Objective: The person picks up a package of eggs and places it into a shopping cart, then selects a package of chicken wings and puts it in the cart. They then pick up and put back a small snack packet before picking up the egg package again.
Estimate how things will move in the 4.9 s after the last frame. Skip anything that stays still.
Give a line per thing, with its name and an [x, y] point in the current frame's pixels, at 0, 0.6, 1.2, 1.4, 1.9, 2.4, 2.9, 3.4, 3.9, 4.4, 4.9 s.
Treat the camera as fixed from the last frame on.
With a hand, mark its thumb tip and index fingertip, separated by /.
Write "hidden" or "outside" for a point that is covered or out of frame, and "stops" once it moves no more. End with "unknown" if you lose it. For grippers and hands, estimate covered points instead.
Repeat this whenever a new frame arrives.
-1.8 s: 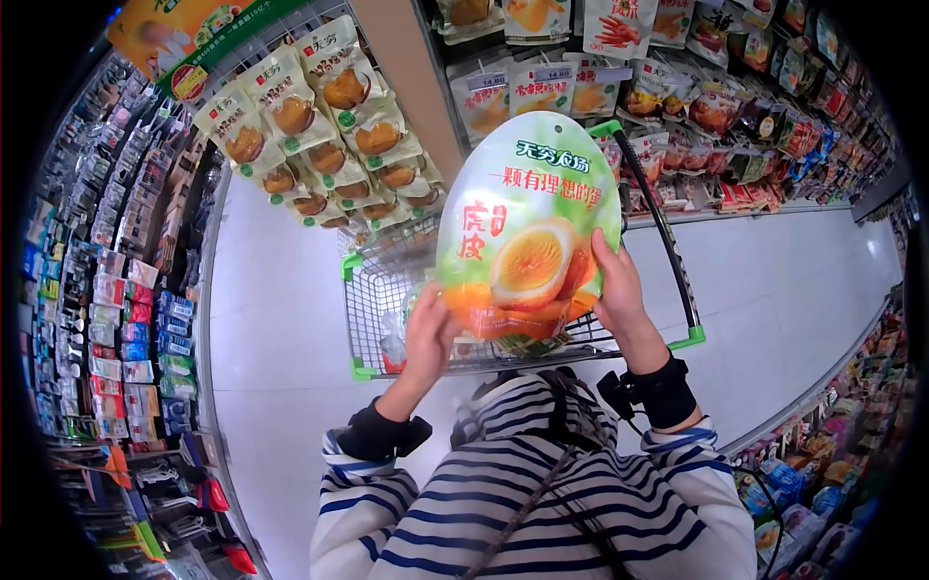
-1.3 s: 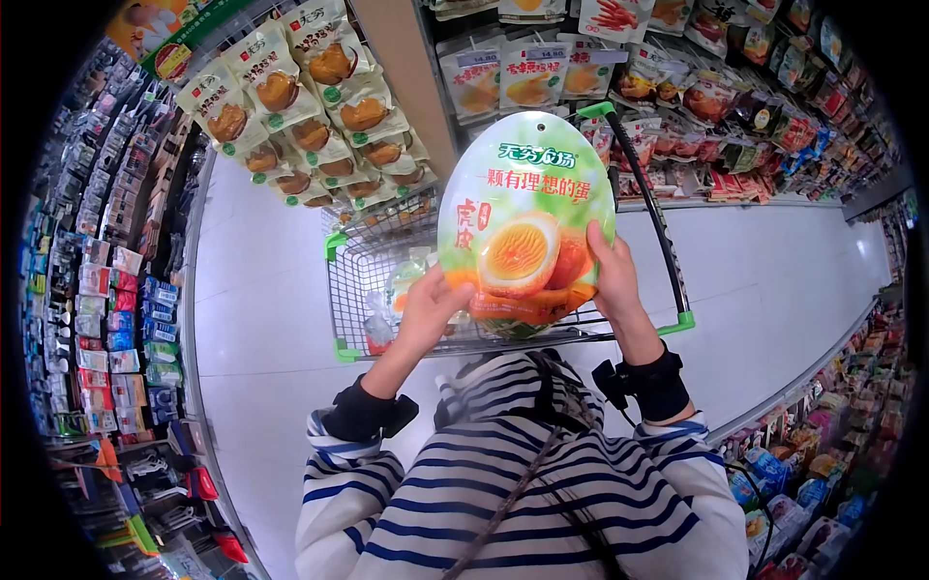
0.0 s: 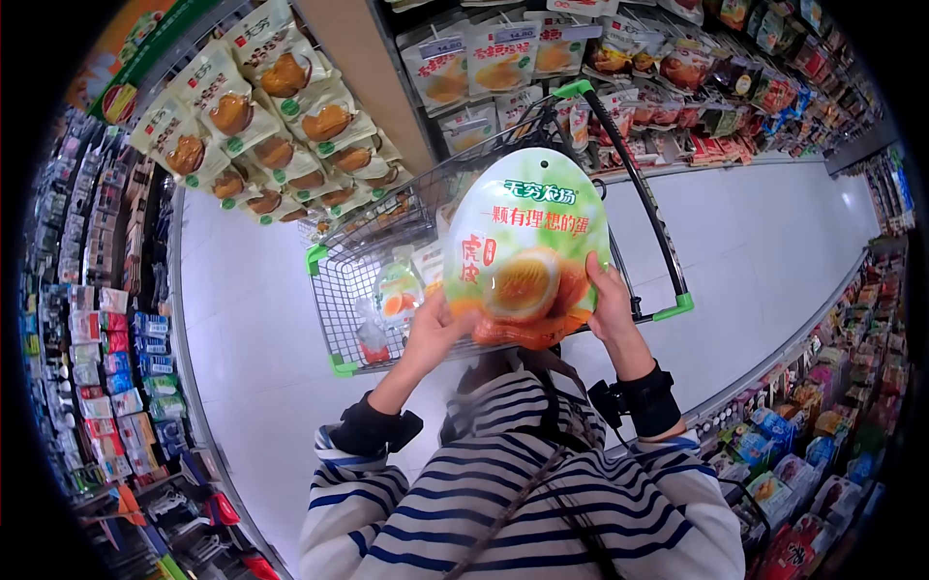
green and orange oval egg package: [527, 249] [618, 269] [771, 342] [799, 357] [829, 352] [852, 253] [848, 214] [854, 200] [836, 167] [821, 126] [823, 113]
left hand: [476, 315]/[472, 284] [581, 329]/[584, 308] [745, 385]/[746, 362] [776, 391]/[778, 371] [819, 364]/[818, 354] [850, 273]/[848, 258] [852, 242]/[849, 227] [860, 227]/[855, 214] [839, 181]/[833, 173] [826, 136]/[819, 128] [826, 123]/[821, 117]
right hand: [592, 254]/[568, 247] [671, 289]/[650, 279] [793, 360]/[777, 349] [813, 379]/[802, 366] [832, 380]/[828, 365] [846, 286]/[842, 279] [850, 244]/[845, 237] [858, 225]/[853, 221] [844, 189]/[838, 186] [831, 144]/[822, 142] [835, 127]/[824, 120]

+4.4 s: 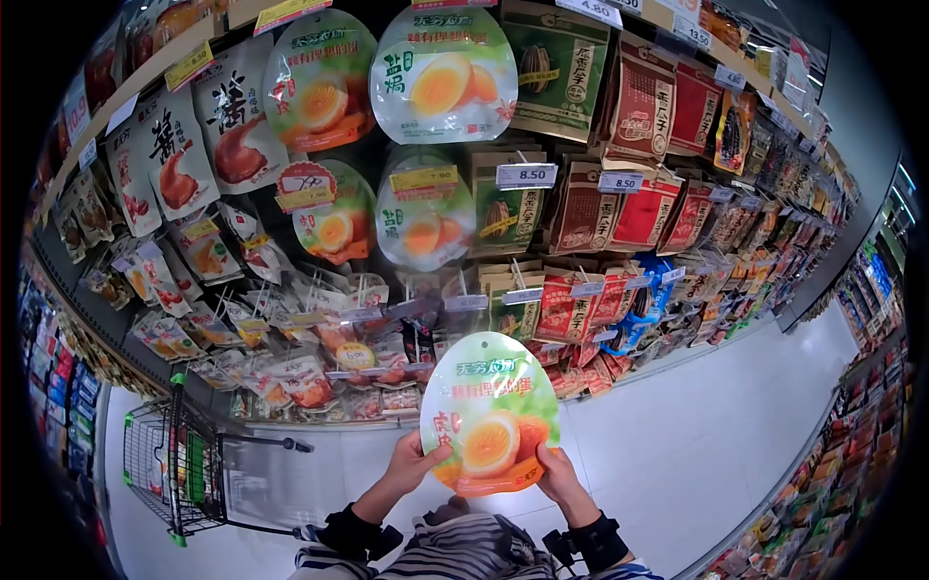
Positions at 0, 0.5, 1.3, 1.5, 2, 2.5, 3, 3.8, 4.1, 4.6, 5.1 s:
green and orange oval egg package: [489, 415] [504, 379] [523, 365] [523, 365] [517, 367] [517, 372] [520, 375] [522, 375] [523, 375] [522, 378] [528, 381]
left hand: [447, 451]/[450, 430] [468, 417]/[467, 401] [466, 400]/[477, 388] stops
right hand: [541, 444]/[520, 439] [552, 403]/[531, 388] [572, 396]/[547, 376] [573, 397]/[548, 377] stops

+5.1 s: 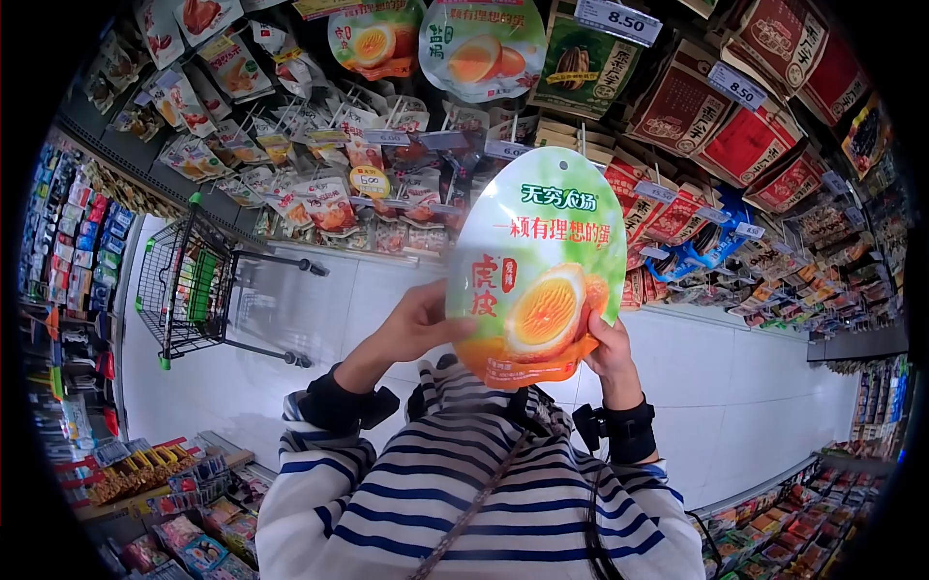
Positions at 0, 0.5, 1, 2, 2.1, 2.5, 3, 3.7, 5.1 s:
green and orange oval egg package: [537, 267] [539, 270] [536, 274] [532, 281] [532, 281] [532, 279] [522, 273] [509, 279] [555, 288]
left hand: [471, 327]/[485, 293] [468, 330]/[484, 306] [462, 330]/[479, 312] [455, 339]/[475, 315] [455, 338]/[475, 314] [456, 339]/[475, 313] [466, 308]/[476, 284] [462, 310]/[465, 285] [537, 348]/[529, 310]

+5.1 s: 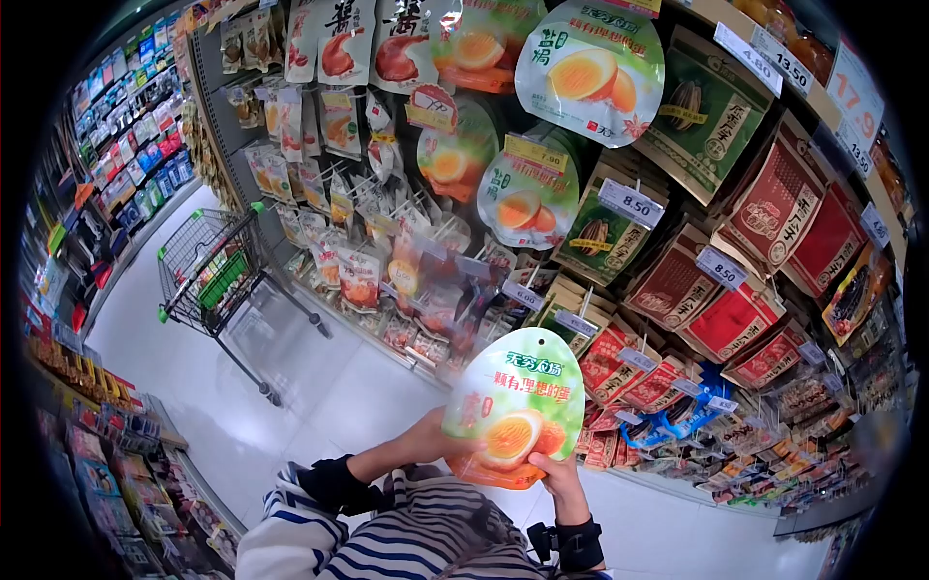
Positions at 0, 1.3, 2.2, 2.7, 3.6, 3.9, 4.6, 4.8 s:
green and orange oval egg package: [514, 407] [414, 287] [389, 219] [414, 178] [428, 167] [428, 169] [439, 166] [443, 166]
left hand: [483, 446]/[487, 418] [413, 237]/[420, 239] [401, 172]/[409, 175] [430, 131]/[438, 124] [433, 121]/[440, 110] [436, 117]/[446, 108] [440, 122]/[447, 114] [424, 143]/[431, 140]
right hand: [530, 457]/[541, 417] [440, 333]/[449, 311] [400, 259]/[419, 247] [421, 205]/[439, 198] [436, 197]/[451, 191] [437, 200]/[455, 191] [450, 191]/[458, 185] [456, 191]/[461, 190]

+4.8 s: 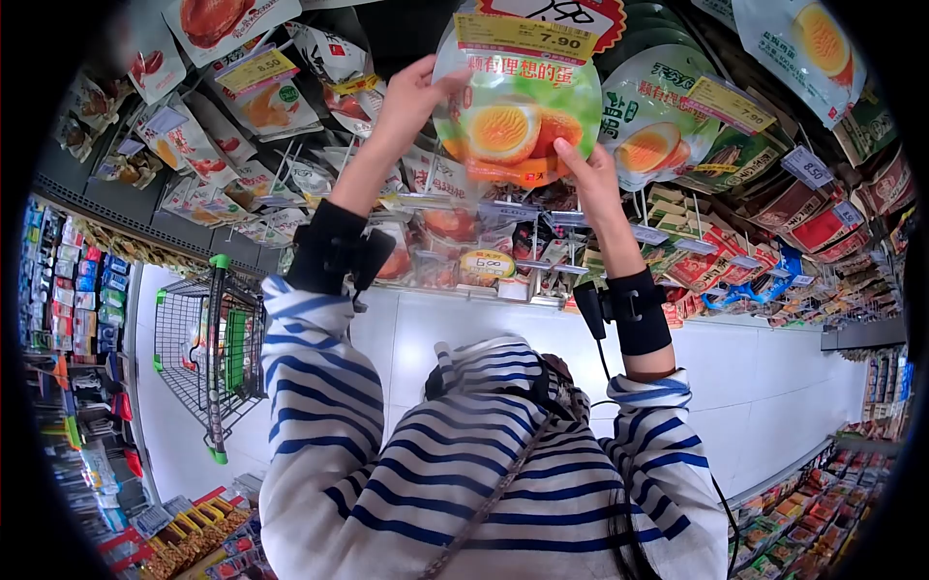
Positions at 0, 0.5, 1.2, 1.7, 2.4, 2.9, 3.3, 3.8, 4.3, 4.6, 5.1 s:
green and orange oval egg package: [517, 104] [507, 83] stops
left hand: [466, 74]/[466, 63] [440, 106]/[443, 100] [443, 108]/[447, 103] [416, 149]/[411, 125] [427, 333]/[412, 298] [422, 498]/[397, 482] [382, 572]/[357, 563] outside outside outside/[243, 579] [198, 541]/[194, 532]
right hand: [560, 143]/[553, 132] [562, 105]/[557, 103] [570, 133]/[564, 131] [644, 210]/[624, 188] [669, 314]/[642, 292] [578, 399]/[551, 386] [456, 481]/[438, 469] [314, 571]/[310, 565] [271, 577]/[272, 573] [230, 549]/[232, 547] [175, 493]/[176, 492]

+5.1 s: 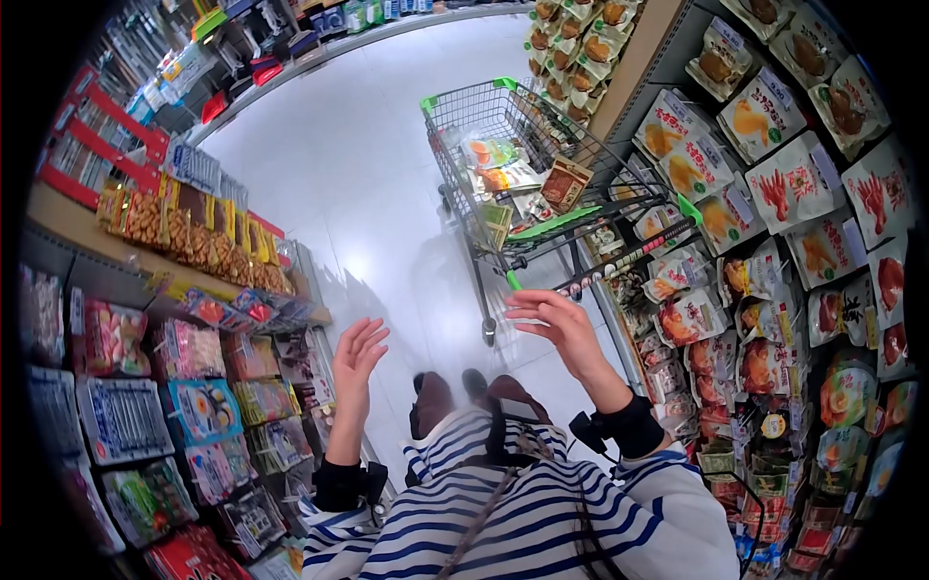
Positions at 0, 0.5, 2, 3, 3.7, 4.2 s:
left hand: [377, 345]/[367, 319] [330, 221]/[334, 208] [500, 128]/[508, 126] [536, 198]/[529, 198] [541, 152]/[539, 153] [533, 82]/[529, 87]
right hand: [544, 304]/[520, 295] [487, 218]/[475, 213] [541, 177]/[538, 174] [558, 175]/[556, 172] [563, 163]/[561, 161] [503, 148]/[527, 145]

